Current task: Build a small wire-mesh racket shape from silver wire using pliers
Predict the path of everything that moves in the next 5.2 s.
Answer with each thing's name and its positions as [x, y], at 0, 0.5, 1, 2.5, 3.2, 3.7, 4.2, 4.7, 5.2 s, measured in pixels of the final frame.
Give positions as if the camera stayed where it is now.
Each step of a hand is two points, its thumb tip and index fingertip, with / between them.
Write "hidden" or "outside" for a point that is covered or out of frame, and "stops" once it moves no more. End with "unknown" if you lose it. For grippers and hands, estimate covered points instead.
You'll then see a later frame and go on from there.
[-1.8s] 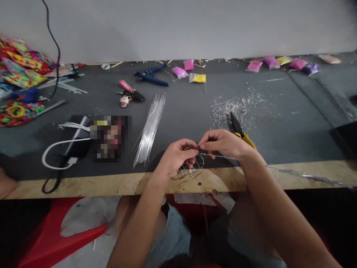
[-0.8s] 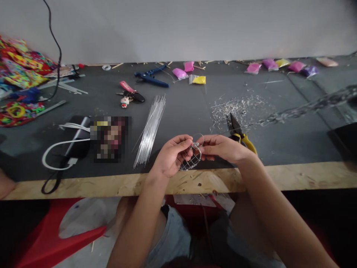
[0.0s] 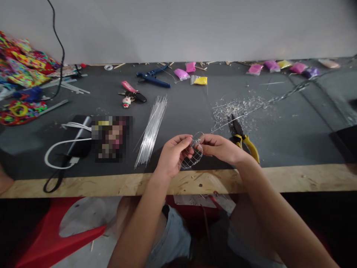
silver wire-mesh racket: [193, 154] [194, 153] [195, 154] [184, 145] [204, 143] [207, 149] [207, 153] stops
left hand: [192, 139]/[192, 139] [191, 139]/[193, 140] [190, 139]/[191, 141] [178, 133]/[179, 136] [195, 139]/[192, 135] [201, 141]/[201, 142] [204, 140]/[202, 145] [204, 141]/[203, 148] [202, 141]/[201, 148]
right hand: [198, 147]/[198, 150] [197, 147]/[193, 148] [197, 145]/[195, 147] [209, 142]/[207, 144] [211, 126]/[205, 129] [214, 125]/[217, 135] [213, 127]/[220, 137] stops

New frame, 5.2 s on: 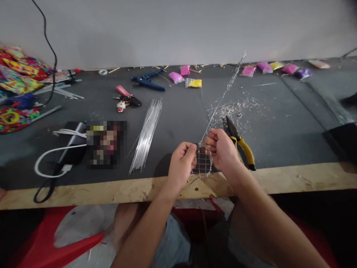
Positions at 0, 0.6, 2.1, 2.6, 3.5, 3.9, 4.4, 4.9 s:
silver wire-mesh racket: [202, 159] [200, 157] [198, 170] [201, 176] [192, 156] [194, 157] [206, 171] [204, 175]
left hand: [196, 145]/[195, 152] [200, 151]/[198, 149] [201, 163]/[201, 162] [204, 173]/[204, 175] [194, 150]/[194, 149] [194, 148]/[193, 151] [209, 162]/[204, 166] [205, 169]/[200, 167]
right hand: [210, 130]/[216, 139] [210, 127]/[214, 138] [200, 152]/[199, 153] [203, 162]/[202, 162] [200, 144]/[199, 148] [197, 142]/[197, 147] [198, 144]/[200, 145] [202, 151]/[198, 147]

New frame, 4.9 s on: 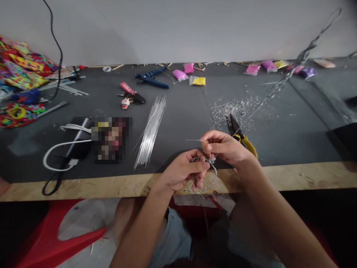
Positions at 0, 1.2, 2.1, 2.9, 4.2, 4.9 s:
silver wire-mesh racket: [209, 170] [204, 171] [205, 183] [198, 163] [200, 162] [196, 162]
left hand: [210, 164]/[205, 162] [204, 162]/[199, 165] [209, 173]/[205, 169] [198, 150]/[194, 152] [195, 146]/[195, 154] [191, 143]/[190, 153]
right hand: [207, 147]/[203, 142] [206, 148]/[207, 148] [209, 167]/[208, 164] [204, 141]/[201, 143] [197, 153]/[198, 158] [206, 154]/[208, 157]

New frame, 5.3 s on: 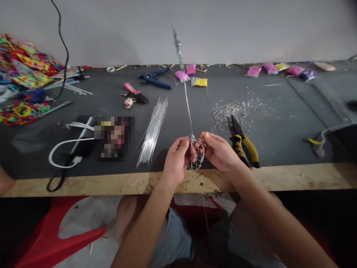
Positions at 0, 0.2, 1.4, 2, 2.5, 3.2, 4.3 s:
silver wire-mesh racket: [195, 153] [193, 151] [193, 150] [206, 158] [209, 160] stops
left hand: [188, 138]/[190, 144] [185, 136]/[187, 142] [186, 135]/[189, 142] [202, 144]/[202, 153] stops
right hand: [204, 135]/[202, 139] [199, 139]/[197, 136] [208, 133]/[207, 138] [213, 126]/[214, 130] [213, 123]/[210, 129] [215, 125]/[221, 137] [221, 126]/[230, 139]

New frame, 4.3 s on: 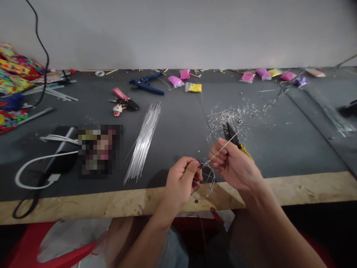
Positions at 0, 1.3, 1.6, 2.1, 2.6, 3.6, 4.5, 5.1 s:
silver wire-mesh racket: [204, 179] [195, 169] [200, 174] [204, 181] [201, 188] [203, 181] [205, 167] [203, 170]
left hand: [198, 161]/[199, 169] [189, 154]/[191, 155] [196, 159]/[197, 164] [204, 166]/[202, 172] [195, 160]/[205, 174] [203, 167]/[204, 172] [195, 158]/[196, 154] [193, 157]/[191, 162]
right hand: [217, 139]/[227, 154] [204, 148]/[200, 143] [206, 147]/[202, 142] [202, 159]/[204, 162] [208, 168]/[210, 168] [202, 157]/[197, 151] [203, 157]/[204, 158] [203, 160]/[204, 162]

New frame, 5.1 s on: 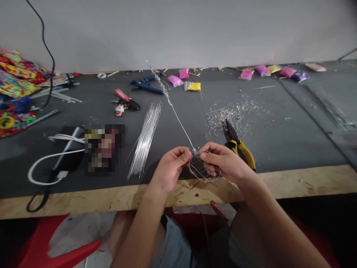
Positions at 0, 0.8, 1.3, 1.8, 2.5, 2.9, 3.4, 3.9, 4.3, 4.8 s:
silver wire-mesh racket: [202, 165] [200, 164] [200, 164] [202, 164] [197, 163] [198, 164] [194, 167] [194, 165] [195, 165] [201, 162]
left hand: [192, 152]/[190, 157] [189, 151]/[188, 154] [191, 153]/[189, 155] [192, 153]/[190, 155] [188, 152]/[187, 152] [191, 153]/[190, 154] [183, 147]/[187, 156] [186, 150]/[190, 155] [187, 152]/[197, 157] [190, 153]/[198, 154]
right hand: [201, 155]/[203, 156] [199, 154]/[201, 157] [199, 151]/[200, 154] [200, 151]/[203, 155] [197, 152]/[199, 157] [199, 151]/[201, 155] [195, 153]/[197, 158] [195, 154]/[195, 161] [197, 154]/[196, 159] [201, 152]/[200, 156]

